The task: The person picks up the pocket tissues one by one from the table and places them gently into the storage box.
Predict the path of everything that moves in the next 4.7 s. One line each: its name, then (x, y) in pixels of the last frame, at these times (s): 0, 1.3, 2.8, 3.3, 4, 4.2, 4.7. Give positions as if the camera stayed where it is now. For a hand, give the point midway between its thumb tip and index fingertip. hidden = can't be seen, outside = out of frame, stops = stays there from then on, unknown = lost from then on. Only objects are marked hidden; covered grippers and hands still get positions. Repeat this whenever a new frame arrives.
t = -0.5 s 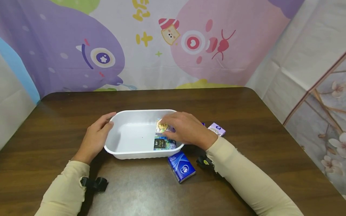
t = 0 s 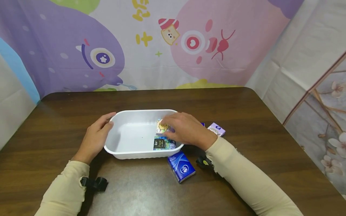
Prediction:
blue tissue pack: (203, 124) (203, 124) (203, 124) (203, 124) (203, 124) (203, 124) (192, 128)
right hand: (161, 129) (161, 129) (170, 121) (179, 119) (182, 123) (181, 124) (181, 127)

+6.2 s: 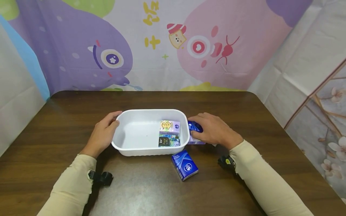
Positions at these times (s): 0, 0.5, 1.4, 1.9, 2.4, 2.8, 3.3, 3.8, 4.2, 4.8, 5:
blue tissue pack: (196, 127) (196, 125) (197, 122) (197, 119) (197, 118) (197, 117) (195, 119) (193, 120) (191, 121) (188, 122) (186, 121)
right hand: (187, 126) (188, 124) (190, 119) (191, 118) stops

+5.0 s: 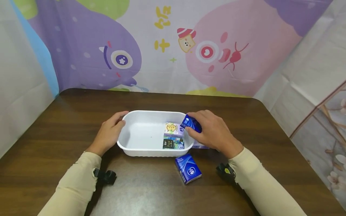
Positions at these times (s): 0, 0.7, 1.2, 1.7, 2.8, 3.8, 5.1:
blue tissue pack: (191, 124) (180, 122) (171, 128) (168, 129) (162, 130) (149, 135) (149, 135)
right hand: (185, 121) (174, 121) (165, 125) (161, 128) (158, 128) (158, 129) (164, 131)

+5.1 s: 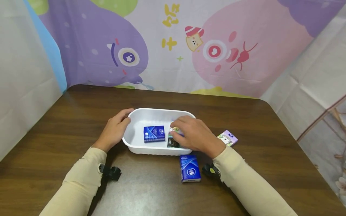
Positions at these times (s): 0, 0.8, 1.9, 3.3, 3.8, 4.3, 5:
lilac tissue pack with yellow cartoon: (211, 136) (211, 136) (211, 136) (204, 139) stops
right hand: (169, 130) (178, 126) (191, 122) (198, 135) (198, 136) stops

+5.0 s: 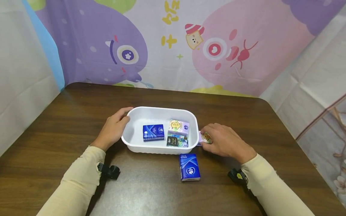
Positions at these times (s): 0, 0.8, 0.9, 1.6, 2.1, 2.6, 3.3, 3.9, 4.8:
lilac tissue pack with yellow cartoon: (207, 138) (206, 137) (207, 137) (207, 134) (207, 131) (208, 128) (208, 124) (208, 119) (196, 117)
right hand: (198, 137) (198, 136) (198, 136) (199, 132) (201, 130) (202, 127) (202, 122) (204, 117) (191, 118)

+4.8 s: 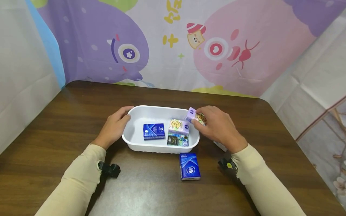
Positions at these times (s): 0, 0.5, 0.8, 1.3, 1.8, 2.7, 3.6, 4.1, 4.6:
lilac tissue pack with yellow cartoon: (197, 117) (189, 118) (183, 122) (176, 126) (172, 126) (166, 127) (164, 127) (158, 127) (155, 127)
right hand: (192, 117) (184, 119) (179, 122) (172, 127) (168, 126) (164, 128) (164, 128) (163, 129) (161, 129)

